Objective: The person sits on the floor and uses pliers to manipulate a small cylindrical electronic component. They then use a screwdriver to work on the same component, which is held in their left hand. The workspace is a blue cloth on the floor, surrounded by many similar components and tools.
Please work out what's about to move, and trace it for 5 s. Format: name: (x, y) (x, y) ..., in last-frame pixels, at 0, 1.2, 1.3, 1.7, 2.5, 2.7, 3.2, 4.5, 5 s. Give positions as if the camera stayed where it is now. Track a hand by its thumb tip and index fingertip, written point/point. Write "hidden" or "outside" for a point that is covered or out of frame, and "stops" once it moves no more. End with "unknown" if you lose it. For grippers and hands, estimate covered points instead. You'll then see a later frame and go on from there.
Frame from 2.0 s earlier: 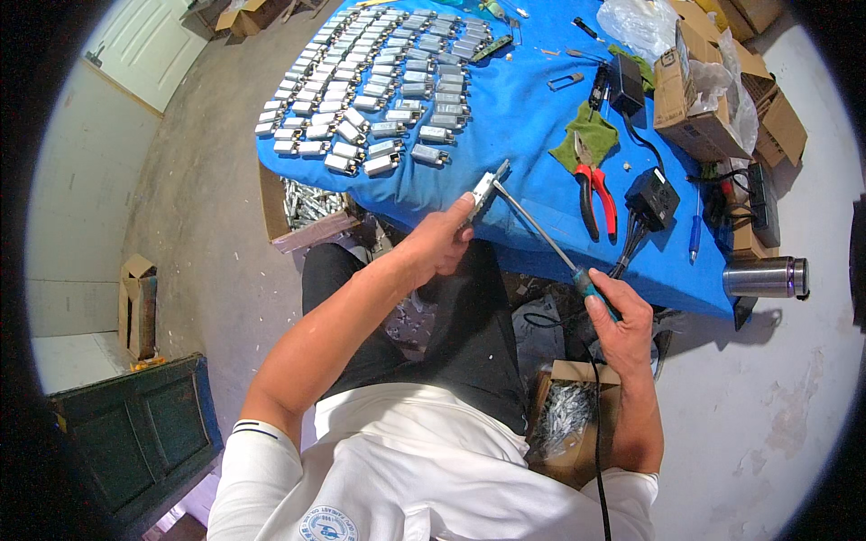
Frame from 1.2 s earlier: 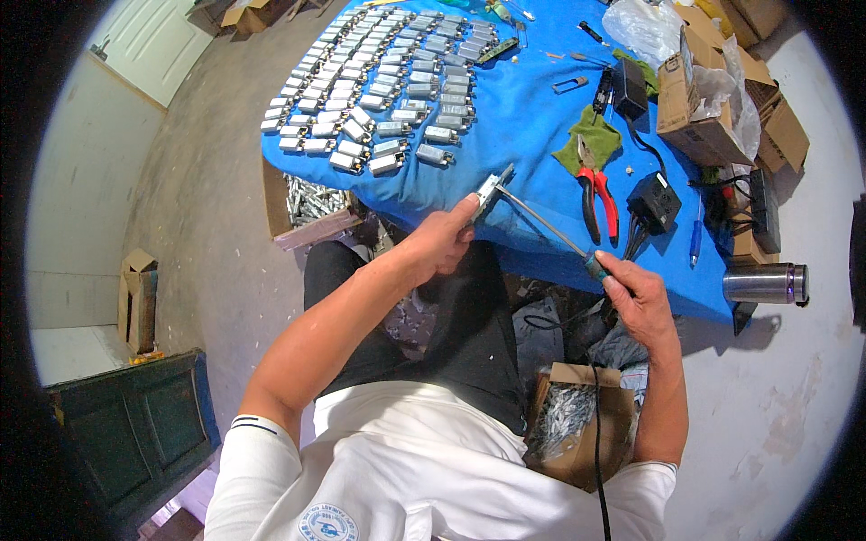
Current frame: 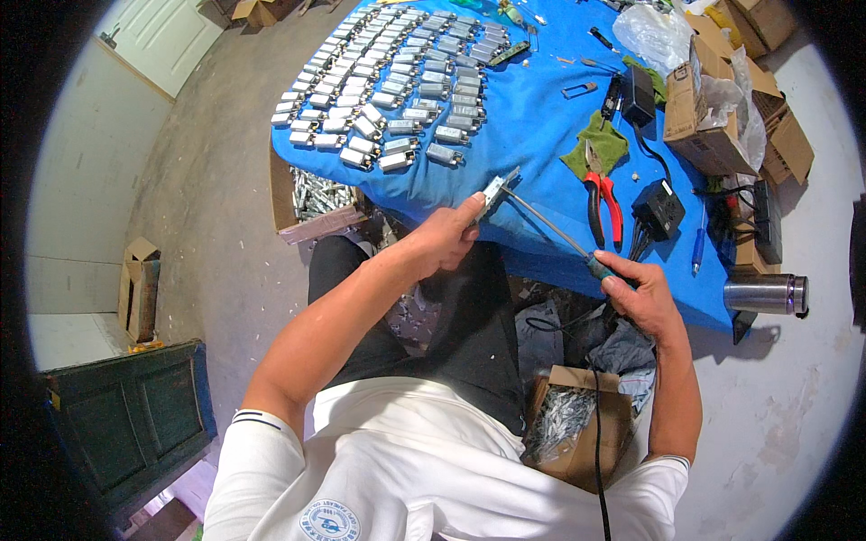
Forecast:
silver metal latch component: (491, 196) (487, 190) (488, 189) (491, 193) (500, 238) (514, 240) (513, 260) (507, 209) (506, 208)
long screwdriver with teal handle: (572, 243) (553, 273) (554, 272) (572, 259) (529, 208) (546, 202) (503, 202) (565, 286) (565, 282)
left hand: (481, 192)/(462, 233) (473, 188)/(463, 231) (472, 186)/(463, 230) (476, 192)/(470, 234) (490, 234)/(515, 254) (477, 236)/(494, 287) (477, 218)/(469, 254) (473, 198)/(464, 229) (471, 195)/(463, 228)
right hand: (606, 284)/(597, 258) (581, 314)/(581, 290) (580, 316)/(580, 292) (589, 310)/(595, 284) (511, 251)/(511, 244) (530, 247)/(524, 232) (535, 259)/(519, 249) (585, 334)/(592, 306) (589, 336)/(594, 310)

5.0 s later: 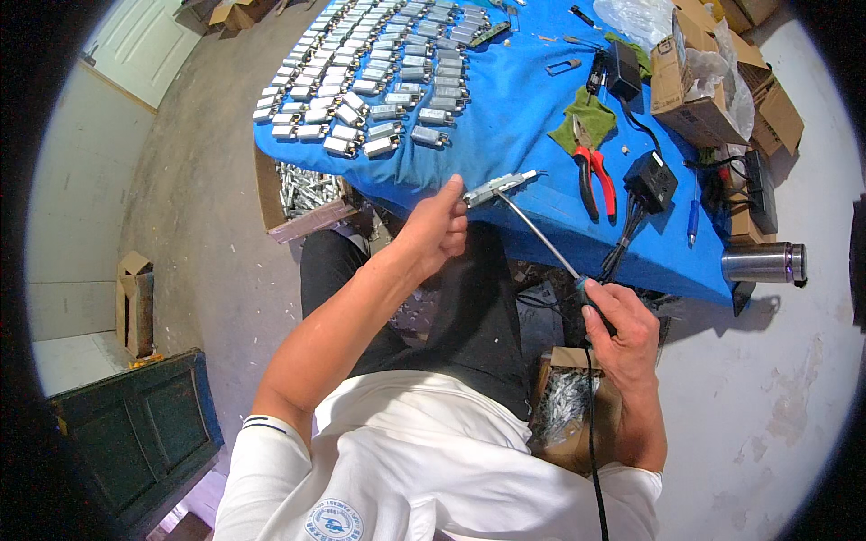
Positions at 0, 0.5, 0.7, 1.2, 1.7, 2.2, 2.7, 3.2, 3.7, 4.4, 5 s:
silver metal latch component: (495, 188) (496, 183) (495, 177) (491, 170) (488, 164) (488, 164) (487, 165) (487, 167) (487, 171) stops
long screwdriver with teal handle: (560, 258) (572, 252) (570, 242) (571, 227) (568, 224) (565, 226) (559, 226) (562, 228) (559, 236) (556, 241) (558, 243)
right hand: (589, 312)/(593, 285) (601, 306)/(594, 270) (605, 296)/(594, 263) (614, 276)/(597, 245) (598, 273)/(591, 241) (593, 266)/(588, 243) (586, 271)/(581, 248) (590, 265)/(588, 240) (593, 276)/(587, 251) (590, 287)/(586, 259) (596, 287)/(588, 260)

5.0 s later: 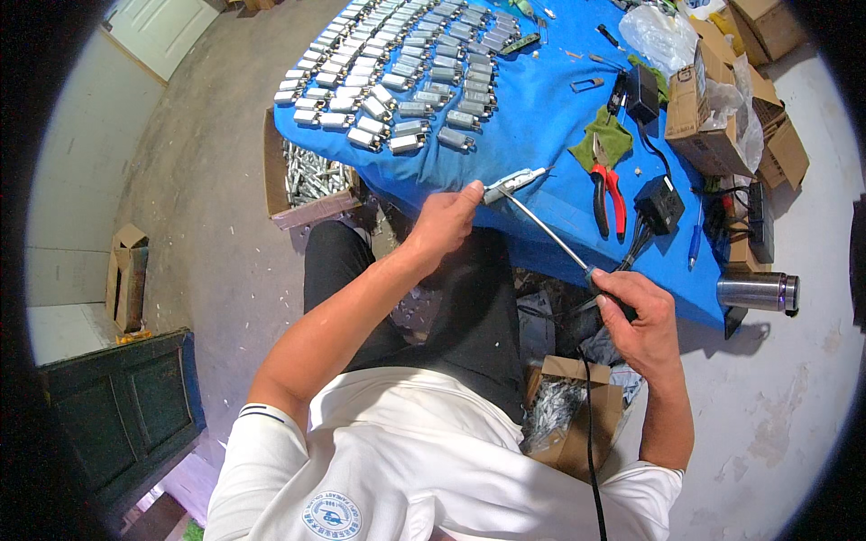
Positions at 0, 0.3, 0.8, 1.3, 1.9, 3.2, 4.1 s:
long screwdriver with teal handle: (572, 256) (577, 254) (577, 252) (580, 246) (584, 241) (590, 231) (578, 257)
left hand: (481, 183)/(464, 217) (486, 188)/(472, 217) (486, 186)/(476, 221) (485, 191)/(475, 225) (489, 202)/(471, 232) (484, 200)/(466, 227) (483, 196)/(461, 221)
right hand: (605, 300)/(600, 274) (610, 302)/(604, 274) (609, 300)/(605, 271) (614, 287)/(608, 263) (621, 282)/(611, 260) (627, 270)/(615, 247) (615, 295)/(609, 271)

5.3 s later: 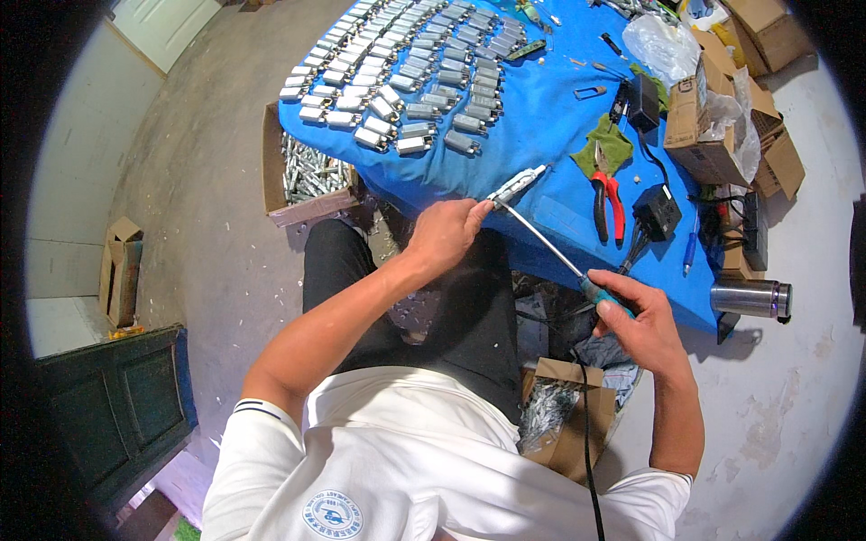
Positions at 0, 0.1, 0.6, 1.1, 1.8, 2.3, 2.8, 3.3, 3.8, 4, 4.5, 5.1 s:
long screwdriver with teal handle: (570, 265) (568, 265) (571, 271) (555, 274) (572, 257) (578, 255) (584, 254) (574, 253) (588, 281) (575, 263) (572, 253) (571, 248)
right hand: (602, 309)/(591, 278) (599, 306)/(588, 277) (599, 309)/(592, 280) (572, 325)/(565, 292) (601, 306)/(598, 275) (607, 300)/(602, 266) (615, 294)/(606, 265) (608, 279)/(589, 261) (610, 321)/(607, 296) (603, 304)/(601, 278) (605, 290)/(597, 266) (602, 290)/(597, 264)

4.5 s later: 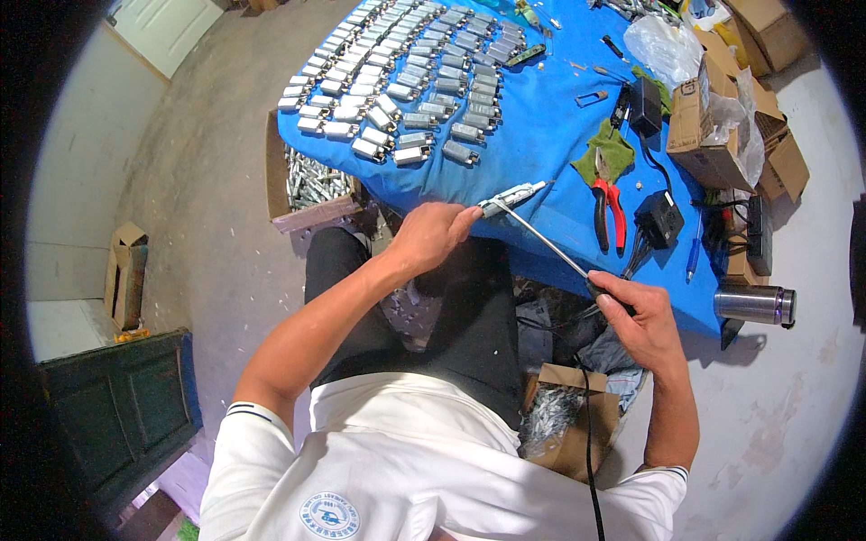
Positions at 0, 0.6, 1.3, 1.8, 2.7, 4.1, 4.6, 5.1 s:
silver metal latch component: (509, 199) (506, 198) (502, 198) (500, 196) (511, 219) (514, 293) (511, 243) (514, 224)
long screwdriver with teal handle: (571, 262) (570, 257) (566, 259) (556, 265) (549, 195) (503, 261) (599, 260) (581, 309)
left hand: (479, 211)/(457, 234) (479, 212)/(457, 236) (478, 217)/(453, 241) (474, 206)/(449, 226) (502, 253)/(479, 257) (506, 298)/(485, 305) (501, 253)/(481, 272) (511, 238)/(489, 251)
right hand: (605, 300)/(596, 275) (602, 300)/(596, 273) (594, 298)/(585, 271) (577, 302)/(569, 276) (520, 244)/(526, 239) (552, 297)/(540, 277) (607, 310)/(615, 278) (598, 363)/(604, 332)

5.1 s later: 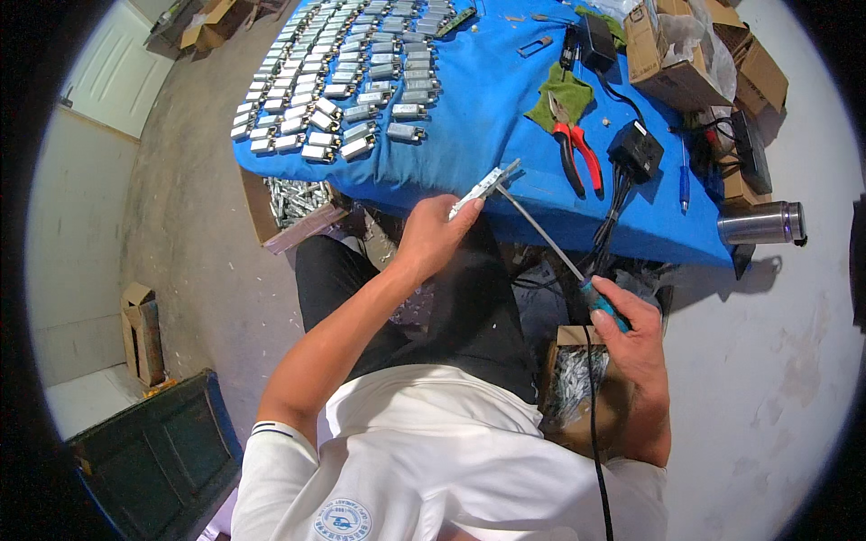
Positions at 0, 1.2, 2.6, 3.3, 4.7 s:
silver metal latch component: (480, 191) (484, 188) (478, 178) (478, 177) (467, 176)
long screwdriver with teal handle: (567, 262) (547, 271) (549, 249) (538, 245) (539, 234)
right hand: (597, 317)/(598, 282) (571, 310)/(562, 276) (576, 284)/(564, 256) (556, 291)/(554, 259) (558, 279)/(554, 249)

